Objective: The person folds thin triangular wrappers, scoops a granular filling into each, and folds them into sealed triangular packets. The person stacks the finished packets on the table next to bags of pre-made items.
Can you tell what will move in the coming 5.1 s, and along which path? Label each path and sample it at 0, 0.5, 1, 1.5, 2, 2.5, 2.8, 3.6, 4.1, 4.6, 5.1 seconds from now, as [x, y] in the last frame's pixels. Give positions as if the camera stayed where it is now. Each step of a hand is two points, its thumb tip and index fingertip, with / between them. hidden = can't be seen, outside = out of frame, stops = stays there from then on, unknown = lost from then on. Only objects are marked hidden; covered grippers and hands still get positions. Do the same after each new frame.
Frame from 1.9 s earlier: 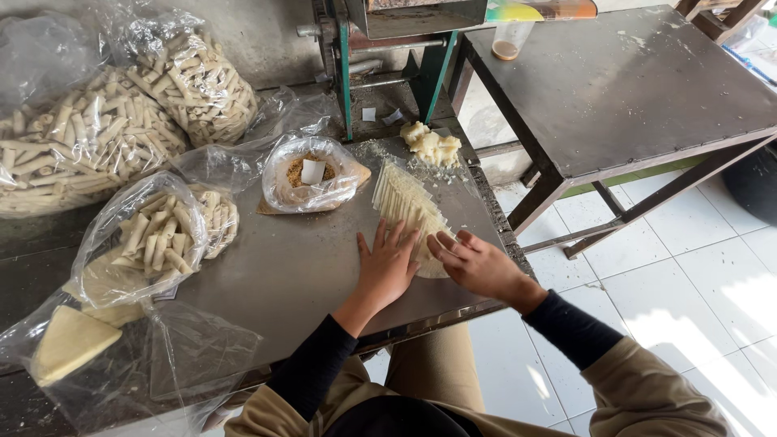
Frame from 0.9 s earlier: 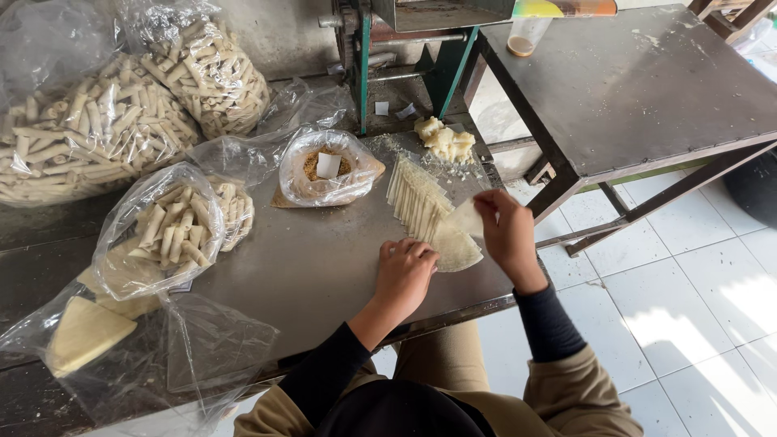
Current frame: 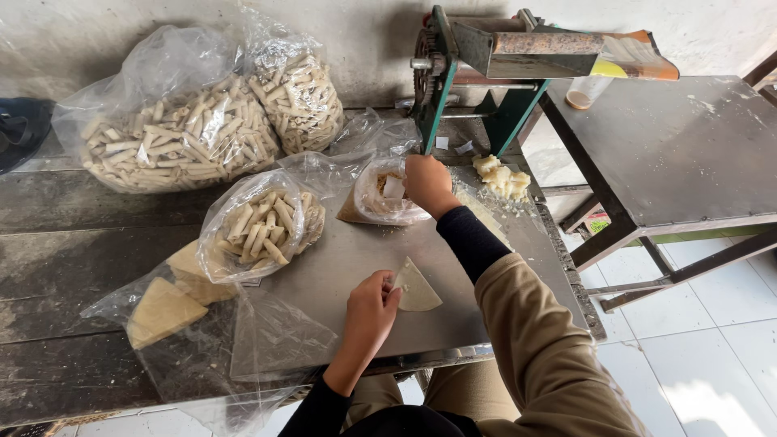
small white scoop: [393, 187] [388, 186] [393, 172] [401, 175] [430, 192] [417, 275] [409, 282] [406, 177] [398, 179] stops
left hand: [400, 290]/[393, 278] [401, 290]/[393, 280] [402, 294]/[395, 280] [404, 299]/[394, 282] [400, 301]/[392, 284] [397, 298]/[390, 282] [397, 297]/[391, 283] [401, 297]/[399, 284] [409, 301]/[409, 289] [408, 300]/[407, 291] [409, 301]/[404, 299]
right hand: [406, 182]/[410, 175] [397, 180]/[396, 170] [400, 164]/[400, 159] [409, 170]/[410, 171] [432, 167]/[430, 167] [433, 269]/[430, 266] [426, 285]/[425, 275] [417, 176]/[428, 172] [438, 305]/[444, 296] [423, 307]/[420, 293] [419, 315]/[415, 297]

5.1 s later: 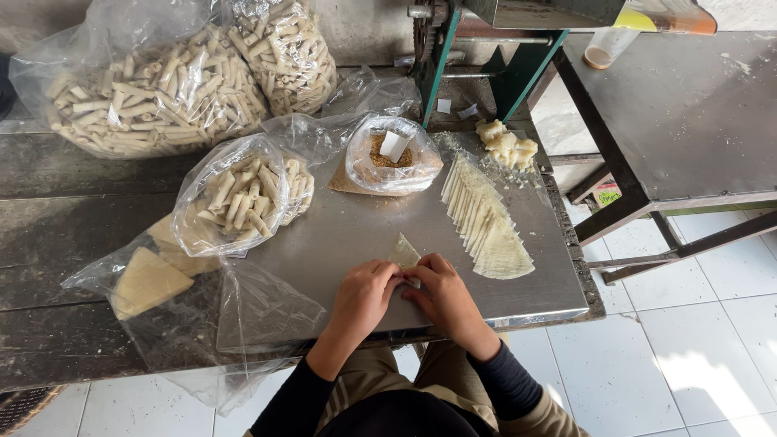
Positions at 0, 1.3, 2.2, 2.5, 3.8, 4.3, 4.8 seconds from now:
thin triangular pastry wrapper: hidden hidden hidden hidden [501, 255] [501, 241] [524, 191]
left hand: [400, 277]/[395, 274] [395, 263]/[394, 259] [398, 260]/[398, 258] [394, 250]/[382, 238] [303, 215]/[277, 195] [392, 205]/[395, 204] [476, 269]/[482, 260]
right hand: [410, 292]/[406, 273] [411, 262]/[415, 259] [414, 262]/[413, 255] [409, 245]/[416, 237] [497, 275]/[497, 268] [514, 240]/[513, 237] [539, 183]/[540, 178]

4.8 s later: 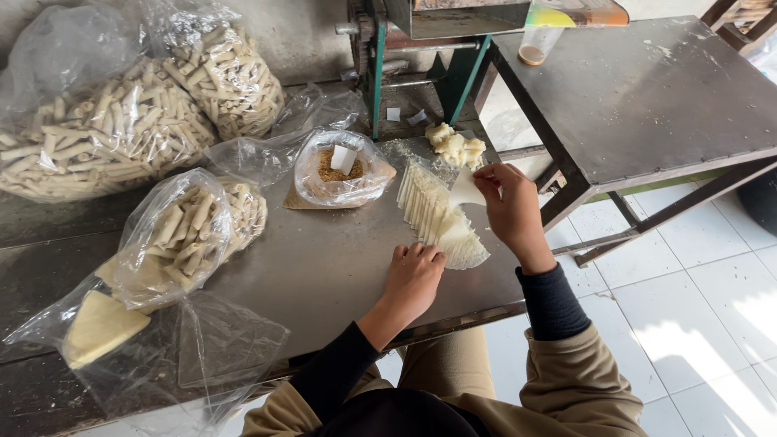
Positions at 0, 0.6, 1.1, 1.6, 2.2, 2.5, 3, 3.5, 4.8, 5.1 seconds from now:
thin triangular pastry wrapper: [467, 189] [380, 259] [374, 267] stops
small white scoop: [342, 159] [343, 158] [336, 165] [337, 165] [373, 203] [376, 259] [382, 270] [357, 170] [381, 216] [378, 208]
left hand: [435, 270]/[441, 260] [363, 265]/[360, 258] [358, 277]/[354, 266] [357, 280]/[353, 271] [355, 283]/[348, 272] [356, 281]/[349, 272] [358, 282]/[350, 272] [363, 279]/[363, 266] [367, 285]/[366, 266] [367, 287]/[365, 269]
right hand: [479, 181]/[480, 175] [357, 156]/[362, 146] [337, 156]/[346, 146] [341, 156]/[345, 156] [382, 198]/[381, 197] [382, 254]/[379, 251] [399, 273]/[388, 261] [361, 175]/[364, 162] [389, 222]/[379, 213] [389, 218]/[379, 213]

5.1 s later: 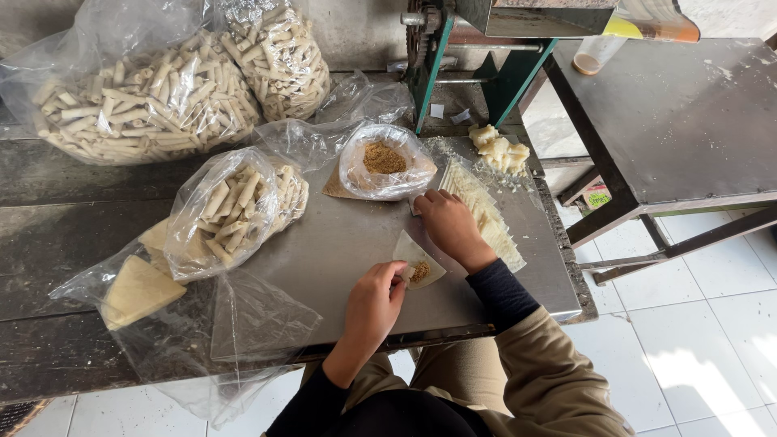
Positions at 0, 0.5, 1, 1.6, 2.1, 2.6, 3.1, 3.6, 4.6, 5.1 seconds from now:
thin triangular pastry wrapper: [418, 263] [417, 264] [416, 261] [409, 256] [408, 260] [412, 262] [410, 254] [410, 253] [408, 230] [351, 212]
small white scoop: [415, 204] [395, 144] [385, 154] stops
left hand: [403, 283]/[403, 265] [406, 283]/[403, 273] [415, 291]/[408, 279] [405, 277]/[402, 276] [405, 271]/[400, 268] [408, 264]/[399, 263] [405, 256]/[397, 258] [404, 252]/[398, 252] [404, 232]/[405, 229] [339, 232]/[340, 226]
right hand: [429, 215]/[420, 210] [415, 169]/[418, 153] [440, 274]/[447, 269] [418, 286]/[414, 269] [418, 274]/[420, 269] [413, 265]/[421, 257] [415, 255]/[421, 251] [416, 251]/[421, 245] [414, 206]/[419, 202] [512, 255]/[506, 247]

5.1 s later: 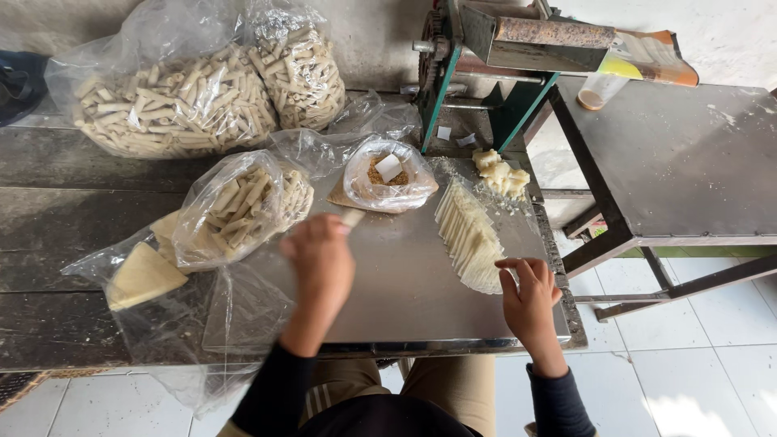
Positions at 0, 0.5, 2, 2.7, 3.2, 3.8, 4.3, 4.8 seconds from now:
thin triangular pastry wrapper: [484, 274] [484, 271] [412, 271] stops
small white scoop: [388, 168] [388, 168] [381, 173] [418, 175] [416, 260] [418, 268] [376, 179] [376, 179]
left hand: [338, 236]/[339, 231] [344, 201]/[342, 194] [397, 278]/[394, 259] [393, 283]/[388, 260] [393, 285]/[388, 261] [393, 283]/[387, 260] [403, 283]/[399, 264] [402, 300]/[403, 286]
right hand: [503, 273]/[498, 265] [472, 289]/[475, 280] [387, 161]/[392, 157] [408, 157]/[410, 153] [419, 252]/[417, 247] [431, 272]/[422, 260] [413, 216]/[420, 201] [434, 286]/[439, 282]

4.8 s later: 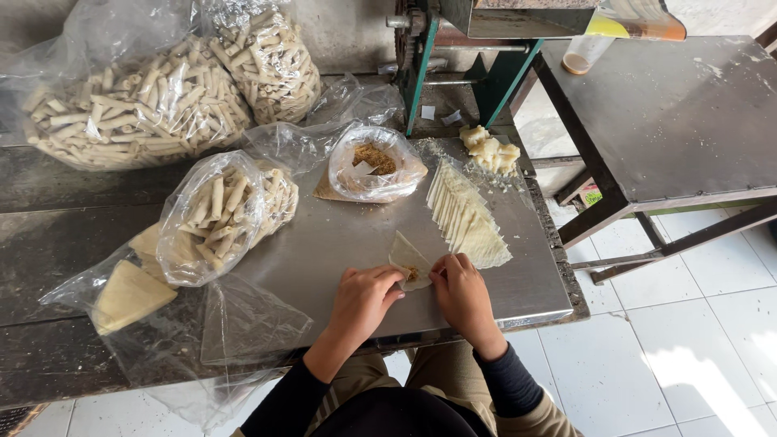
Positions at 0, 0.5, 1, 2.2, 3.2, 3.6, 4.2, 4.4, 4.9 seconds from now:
thin triangular pastry wrapper: [409, 263] [409, 263] [410, 263] [403, 262] [403, 254] [406, 261] [407, 267] [402, 253] [400, 229]
left hand: [401, 293]/[401, 278] [401, 283]/[402, 279] [398, 286]/[399, 283] [401, 266]/[396, 261] [400, 260]/[392, 258] [401, 259]/[396, 260] [402, 268]/[395, 266] [396, 244]/[382, 235] [396, 231]/[386, 231]
right hand: [433, 274]/[437, 270] [428, 270]/[434, 268] [432, 274]/[439, 271] [406, 266]/[412, 258] [410, 256]/[417, 251] [410, 262]/[416, 256] [414, 265]/[416, 259] [407, 239]/[414, 231] [456, 229]/[458, 223]

